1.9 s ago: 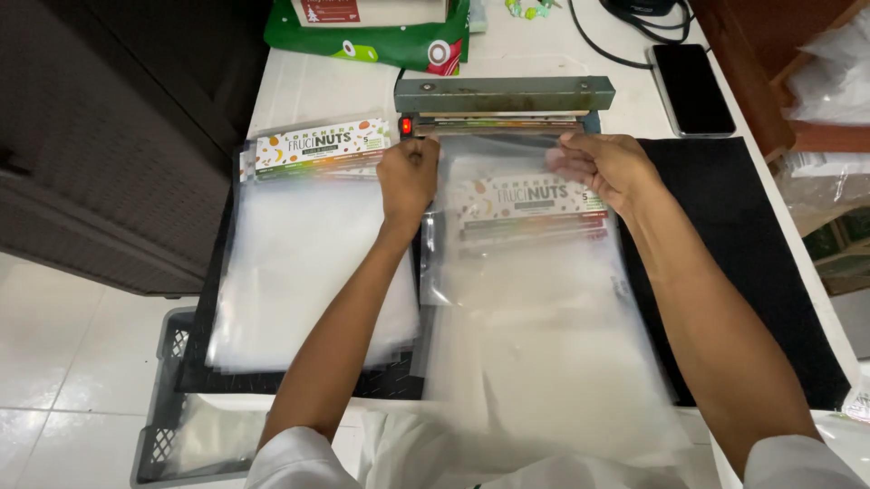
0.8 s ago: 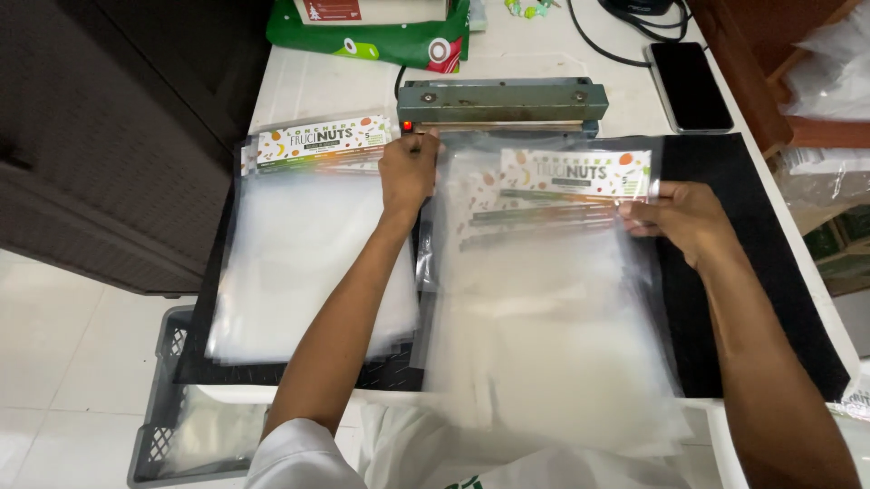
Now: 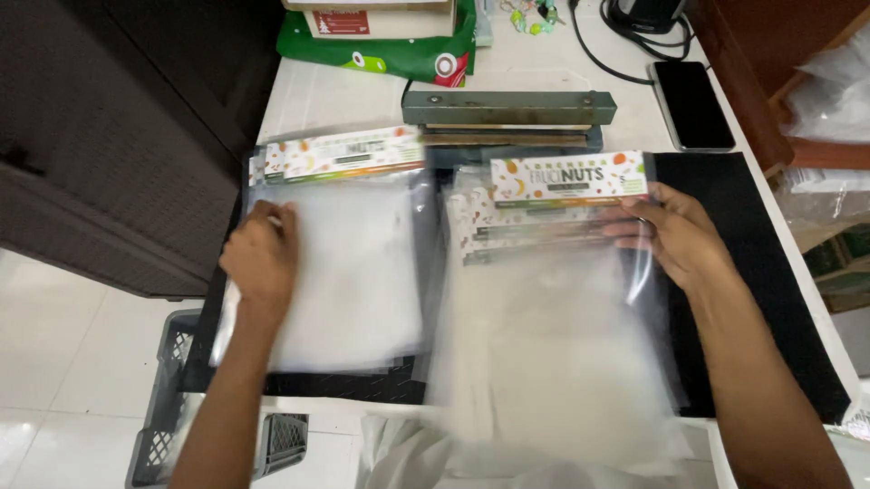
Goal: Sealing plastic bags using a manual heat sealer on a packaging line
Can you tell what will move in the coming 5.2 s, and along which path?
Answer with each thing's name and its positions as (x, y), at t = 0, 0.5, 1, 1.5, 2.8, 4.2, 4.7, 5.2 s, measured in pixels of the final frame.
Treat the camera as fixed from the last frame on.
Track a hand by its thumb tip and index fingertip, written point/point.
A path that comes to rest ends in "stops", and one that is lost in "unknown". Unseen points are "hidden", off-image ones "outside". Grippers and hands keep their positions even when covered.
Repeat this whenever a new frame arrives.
clear plastic bag with FruciNuts label: (351, 242) (325, 244) (325, 244) (325, 244) hidden hidden hidden hidden
clear plastic bag with FruciNuts label: (574, 265) (521, 230) (520, 216) (521, 215) (322, 245) (322, 245) (322, 245) hidden
clear plastic bag with FruciNuts label: hidden hidden hidden (558, 283) (526, 243) (521, 216) (518, 229) (339, 245)
clear plastic bag with FruciNuts label: hidden hidden hidden hidden hidden (559, 288) (600, 275) (556, 257)
left hand: (285, 206)/(277, 218) (441, 174)/(445, 186) (437, 158)/(443, 176) (438, 156)/(435, 187) (412, 180)/(416, 183) (442, 148)/(449, 163) (436, 169)/(448, 190) (275, 207)/(255, 220)
right hand: (622, 201)/(621, 197) (565, 157)/(562, 161) (565, 149)/(562, 154) (608, 234)/(622, 221) (567, 166)/(565, 161) (612, 232)/(624, 220) (647, 204)/(652, 212) (601, 185)/(598, 187)

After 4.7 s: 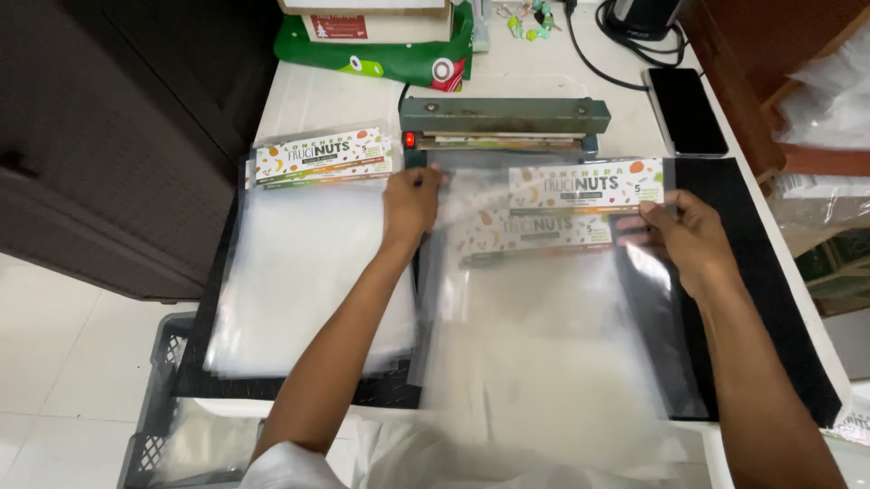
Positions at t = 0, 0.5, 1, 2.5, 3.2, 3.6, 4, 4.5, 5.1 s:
clear plastic bag with FruciNuts label: (517, 228) (337, 244) (326, 247) (326, 247) (326, 247) (326, 247) hidden hidden hidden
clear plastic bag with FruciNuts label: (598, 274) (554, 256) (521, 232) (525, 215) (520, 216) (522, 218) (362, 240) (319, 247) (319, 247)
clear plastic bag with FruciNuts label: hidden hidden hidden hidden (581, 288) (586, 287) (599, 271) (523, 246) (530, 263)
left hand: (434, 168)/(446, 189) (272, 206)/(252, 219) (436, 163)/(437, 182) (438, 147)/(445, 164) (440, 152)/(441, 185) (440, 162)/(447, 188) (318, 201)/(313, 212) (444, 184)/(441, 194) (462, 205)/(463, 200)
right hand: (644, 203)/(650, 211) (599, 185)/(596, 187) (562, 154)/(561, 163) (573, 160)/(570, 164) (616, 231)/(643, 225) (619, 222)/(630, 204) (641, 198)/(662, 187) (561, 159)/(561, 159) (586, 178)/(579, 177)

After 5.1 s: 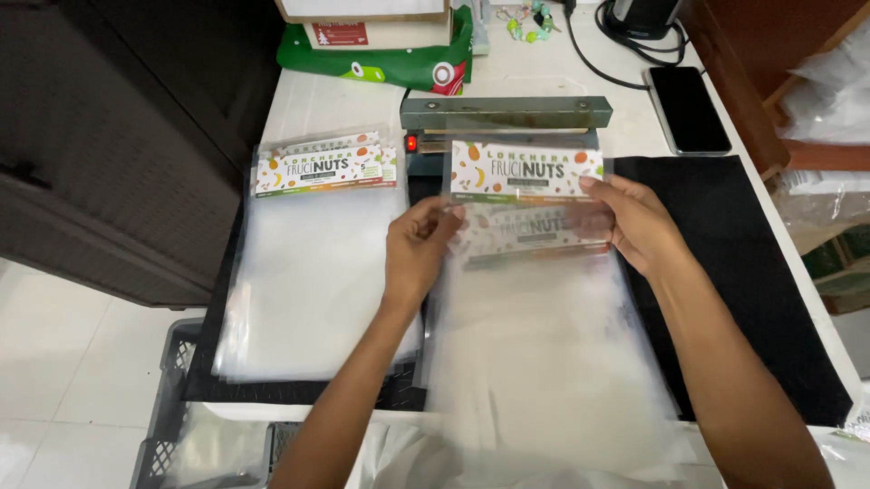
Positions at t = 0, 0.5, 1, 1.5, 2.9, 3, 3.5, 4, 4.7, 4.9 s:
clear plastic bag with FruciNuts label: (530, 269) (523, 280) (523, 277) (522, 232) (521, 220) (521, 222) (339, 265) (330, 271) stops
clear plastic bag with FruciNuts label: hidden hidden hidden hidden (600, 280) (599, 283) (557, 273) (524, 235) (520, 222) (519, 223)
left hand: (461, 212)/(462, 207) (450, 212)/(449, 206) (458, 218)/(461, 226) (448, 168)/(448, 175) (446, 160)/(445, 191) (446, 167)/(444, 198) (279, 235)/(262, 243) (434, 175)/(440, 192) (435, 161)/(438, 173) (434, 162)/(439, 176)
right hand: (584, 183)/(577, 182) (578, 208)/(574, 203) (569, 189)/(566, 195) (561, 162)/(556, 169) (641, 208)/(659, 202) (642, 210)/(648, 199) (597, 193)/(595, 185) (564, 165)/(559, 172) (589, 184)/(589, 180) (591, 245)/(621, 222)

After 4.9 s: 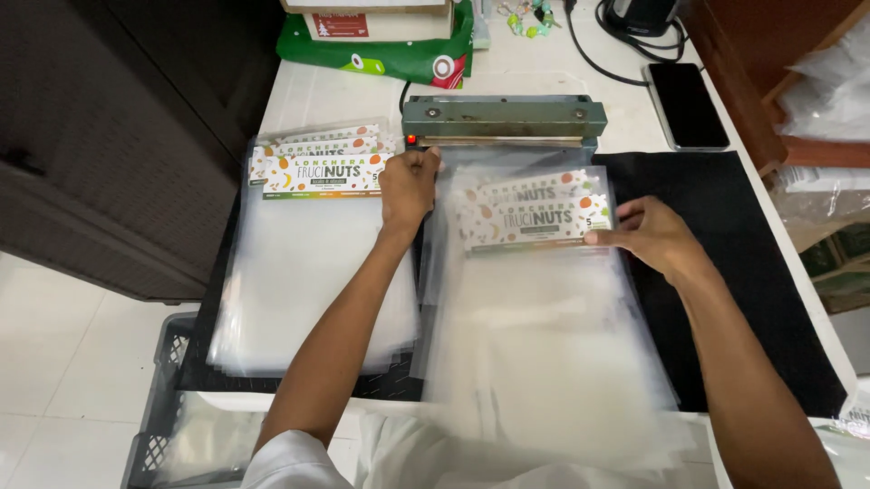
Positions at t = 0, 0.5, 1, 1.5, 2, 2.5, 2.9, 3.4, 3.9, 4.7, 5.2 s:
clear plastic bag with FruciNuts label: (518, 215) (518, 214) (366, 243) (320, 247) (320, 247) (320, 247) (320, 247) (320, 247) hidden hidden hidden
clear plastic bag with FruciNuts label: (544, 307) (577, 285) (590, 273) (524, 242) (517, 213) (518, 212) (518, 214) (517, 225) (334, 244) stops
clear plastic bag with FruciNuts label: hidden hidden hidden hidden hidden hidden (578, 289) (598, 277) (537, 257) (517, 213) (518, 214)
left hand: (434, 153)/(439, 167) (435, 158)/(436, 192) (328, 199)/(320, 207) (380, 196)/(349, 184) (441, 148)/(442, 167) (442, 150)/(449, 163) (439, 144)/(450, 168) (438, 162)/(438, 194) (264, 213)/(219, 206) (441, 152)/(445, 165) (441, 152)/(449, 167)
right hand: (589, 238)/(619, 216) (613, 229)/(621, 222) (625, 203)/(642, 203) (561, 164)/(564, 161) (561, 146)/(559, 153) (599, 201)/(606, 179) (612, 239)/(620, 219) (633, 204)/(642, 200) (575, 178)/(574, 171) (556, 151)/(554, 155) (596, 219)/(615, 201)

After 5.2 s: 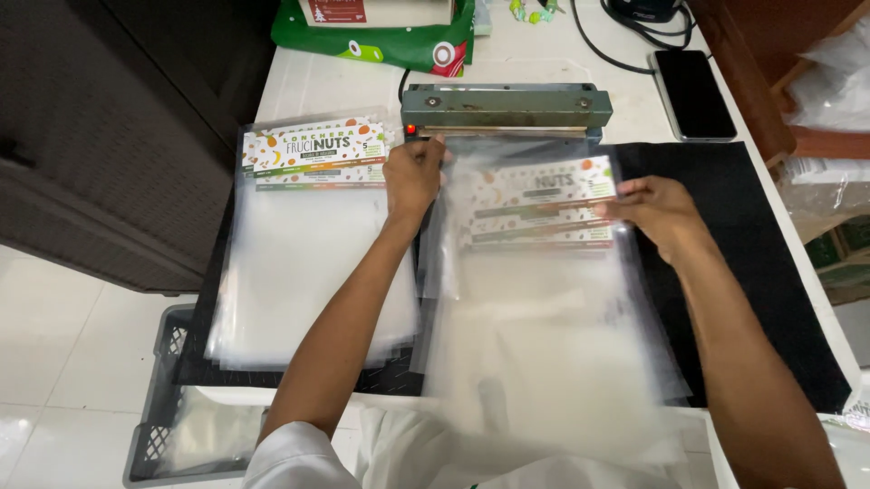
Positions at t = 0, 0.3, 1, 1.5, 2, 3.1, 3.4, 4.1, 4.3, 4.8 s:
clear plastic bag with FruciNuts label: (521, 205) (520, 202) (334, 237) (325, 237) (325, 237) (325, 237) hidden hidden hidden hidden
clear plastic bag with FruciNuts label: (557, 274) (580, 265) (566, 257) (521, 217) (522, 206) (491, 224) (340, 233) (323, 235) stops
clear plastic bag with FruciNuts label: hidden hidden hidden hidden hidden (595, 270) (558, 259) (524, 205) stops
clear plastic bag with FruciNuts label: hidden hidden hidden hidden hidden hidden hidden (546, 307) (546, 307) (563, 300)
left hand: (442, 141)/(451, 157) (441, 135)/(453, 162) (261, 202)/(241, 209) (441, 149)/(444, 160) (440, 147)/(447, 157) (419, 164)/(427, 188) (261, 191)/(253, 204) (438, 142)/(441, 155) stops
right hand: (600, 211)/(619, 192) (618, 203)/(619, 197) (611, 179)/(606, 174) (565, 141)/(560, 149) (588, 163)/(582, 151) (635, 203)/(638, 199) (602, 187)/(600, 186) (566, 138)/(561, 146) (565, 136)/(561, 144) (602, 244)/(628, 219)

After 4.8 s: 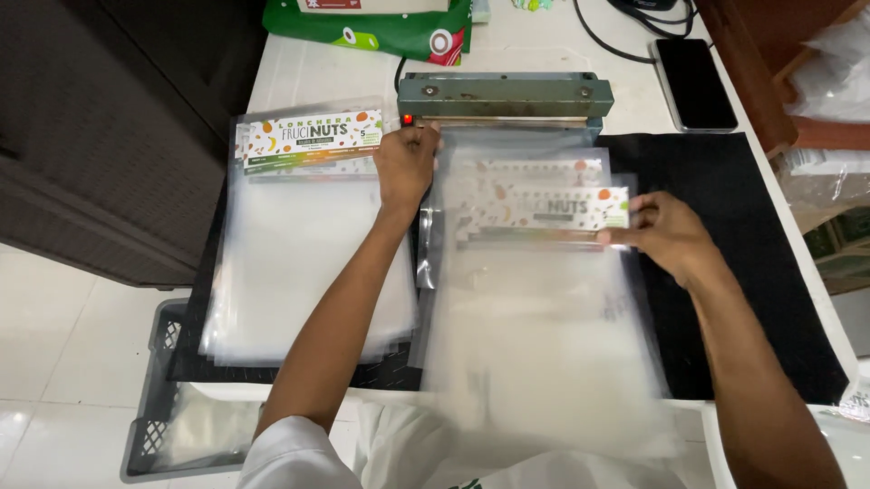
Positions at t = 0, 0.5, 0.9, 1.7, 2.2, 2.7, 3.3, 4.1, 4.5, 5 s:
clear plastic bag with FruciNuts label: (518, 197) (513, 199) (377, 225) (323, 233) (323, 233) (323, 233) hidden hidden hidden hidden
clear plastic bag with FruciNuts label: (560, 295) (589, 265) (598, 258) (520, 202) (525, 200) (520, 200) (401, 226) (317, 228) stops
clear plastic bag with FruciNuts label: hidden hidden hidden hidden hidden (572, 282) (599, 263) (522, 208) (520, 201) (520, 200)
left hand: (434, 129)/(440, 147) (433, 135)/(445, 159) (323, 178)/(321, 189) (432, 138)/(435, 151) (440, 133)/(447, 154) (439, 135)/(433, 170) (362, 182)/(362, 185) (441, 142)/(440, 155) (445, 136)/(447, 151) (443, 139)/(447, 152)
right hand: (599, 238)/(625, 213) (639, 197)/(647, 207) (641, 184)/(646, 187) (565, 131)/(562, 140) (593, 154)/(579, 142) (616, 231)/(624, 214) (639, 193)/(642, 191) (561, 136)/(561, 143) (567, 134)/(564, 141) (601, 229)/(617, 225)

